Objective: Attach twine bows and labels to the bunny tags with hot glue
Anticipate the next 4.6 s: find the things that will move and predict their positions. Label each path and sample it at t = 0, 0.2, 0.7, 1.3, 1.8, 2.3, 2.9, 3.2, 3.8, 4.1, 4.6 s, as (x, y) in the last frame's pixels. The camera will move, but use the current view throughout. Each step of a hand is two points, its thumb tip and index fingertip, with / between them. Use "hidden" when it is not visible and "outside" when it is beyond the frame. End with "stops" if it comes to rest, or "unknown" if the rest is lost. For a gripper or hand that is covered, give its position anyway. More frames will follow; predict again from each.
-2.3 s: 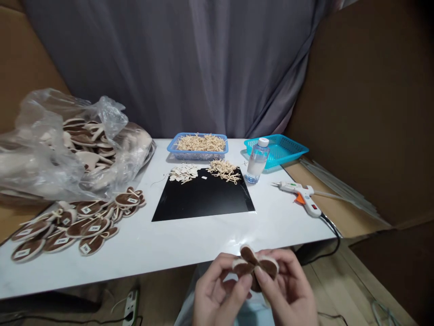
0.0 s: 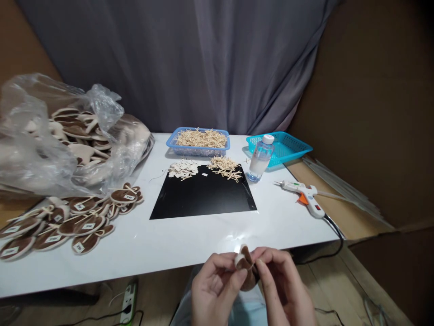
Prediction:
brown felt bunny tag with cream edge: (247, 267) (248, 269) (248, 275) (247, 279) (246, 284) (251, 280) (242, 261) (241, 256) (237, 250) (237, 258) (235, 264)
left hand: (247, 267)/(237, 275) (247, 269)/(234, 281) (248, 278)/(231, 271) (250, 283)/(230, 276) (242, 289)/(226, 277) (248, 281)/(241, 276) (239, 262)/(227, 266) (238, 260)/(228, 268) (236, 257)/(233, 256) (238, 260)/(234, 252) (234, 261)/(221, 236)
right hand: (260, 261)/(255, 263) (259, 261)/(255, 264) (258, 261)/(255, 272) (265, 278)/(257, 290) (261, 267)/(259, 276) (247, 268)/(247, 272) (246, 276)/(239, 282) (250, 277)/(244, 278) (252, 264)/(239, 256) (249, 261)/(237, 260) (249, 261)/(240, 264)

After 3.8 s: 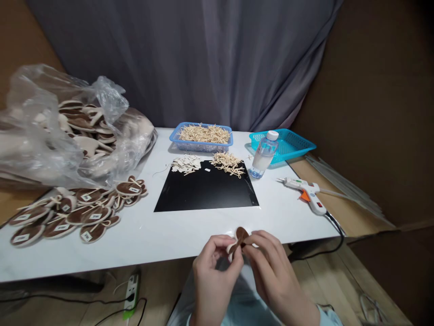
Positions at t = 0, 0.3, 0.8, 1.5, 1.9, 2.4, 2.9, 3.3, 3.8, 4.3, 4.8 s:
brown felt bunny tag with cream edge: (239, 243) (239, 250) (238, 255) (242, 267) (241, 267) (243, 268) (242, 269) (243, 269) (243, 272) (240, 266) (238, 253)
left hand: (238, 249)/(235, 248) (240, 252)/(237, 244) (236, 253)/(223, 229) (241, 262)/(229, 229) (240, 261)/(229, 228) (241, 263)/(231, 230) (242, 268)/(232, 232) (241, 267)/(231, 232) (242, 272)/(235, 236) (243, 261)/(231, 233) (238, 248)/(220, 224)
right hand: (254, 256)/(241, 248) (251, 253)/(240, 251) (252, 253)/(243, 256) (254, 264)/(246, 265) (252, 262)/(251, 266) (256, 265)/(246, 262) (253, 264)/(249, 266) (258, 263)/(249, 259) (257, 269)/(251, 271) (255, 260)/(249, 264) (250, 259)/(245, 259)

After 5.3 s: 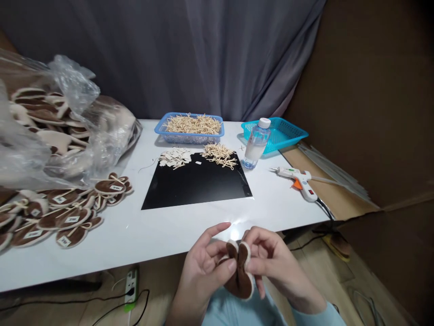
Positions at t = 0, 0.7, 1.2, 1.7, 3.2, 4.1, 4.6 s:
brown felt bunny tag with cream edge: (239, 270) (237, 264) (233, 257) (229, 259) (207, 189) (233, 182) (233, 182)
left hand: (237, 259)/(227, 225) (233, 255)/(228, 228) (234, 250)/(224, 222) (233, 252)/(225, 220) (209, 188)/(201, 180) (221, 153)/(232, 156) (216, 153)/(221, 155)
right hand: (244, 268)/(244, 258) (241, 261)/(233, 250) (237, 251)/(235, 244) (233, 243)/(230, 240) (283, 179)/(279, 182) (262, 156)/(247, 162) (262, 156)/(244, 165)

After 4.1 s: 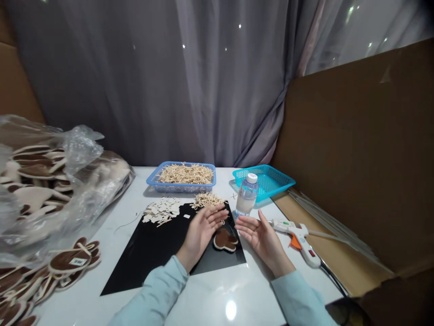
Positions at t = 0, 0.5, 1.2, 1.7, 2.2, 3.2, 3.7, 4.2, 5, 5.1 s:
brown felt bunny tag with cream edge: (225, 240) (225, 240) (225, 240) (225, 240) (225, 240) (225, 240) (226, 241) (228, 227) (193, 223) (193, 221)
left hand: (213, 209)/(224, 212) (207, 209)/(212, 212) (219, 217)/(208, 217) (223, 215)/(222, 219) (215, 213)/(216, 213) (220, 218)/(221, 213) (231, 248)/(225, 235) (226, 224)/(223, 224) (192, 209)/(195, 219) (192, 209)/(194, 217)
right hand: (255, 210)/(239, 218) (254, 213)/(237, 224) (266, 209)/(261, 217) (256, 221)/(258, 228) (258, 221)/(257, 223) (255, 223)/(255, 229) (239, 227)/(243, 222) (240, 224)/(241, 229) stops

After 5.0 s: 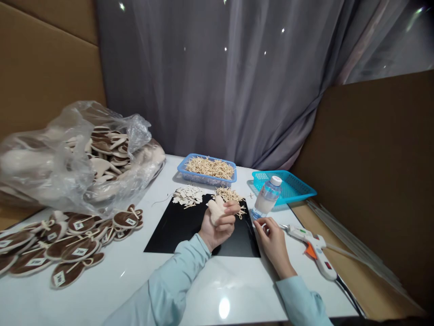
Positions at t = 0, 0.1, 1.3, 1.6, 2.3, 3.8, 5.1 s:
brown felt bunny tag with cream edge: (216, 210) (216, 209) (253, 222) (257, 218) (261, 211) (252, 243) (250, 243)
left hand: (220, 197)/(221, 206) (220, 197)/(220, 205) (257, 222)/(257, 220) (264, 218)/(261, 215) (267, 212)/(263, 210) (262, 248)/(257, 246) (247, 245)/(251, 248)
right hand: (256, 221)/(255, 227) (256, 221)/(255, 227) (271, 222)/(266, 224) (273, 221)/(267, 221) (276, 221)/(273, 225) (280, 234)/(276, 240) (290, 237)/(283, 241)

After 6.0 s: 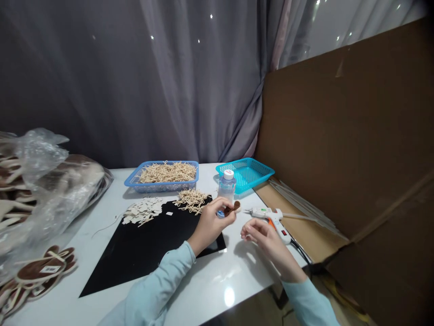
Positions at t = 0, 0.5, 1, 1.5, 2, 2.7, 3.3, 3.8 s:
brown felt bunny tag with cream edge: (231, 209) (232, 219) (229, 222) (232, 225) (232, 226) (234, 222) (236, 215) (235, 221)
left hand: (233, 213)/(234, 213) (232, 223)/(235, 222) (231, 225)/(232, 225) (234, 227)/(236, 225) (235, 231)/(238, 223) (234, 226)/(235, 222) (237, 220)/(235, 217) (237, 223)/(234, 222)
right hand: (246, 225)/(245, 234) (227, 208)/(234, 211) (238, 213)/(242, 220) (237, 222)/(239, 227) (237, 220)/(242, 230) (237, 220)/(240, 230) (239, 230)/(242, 240) (230, 207)/(237, 215)

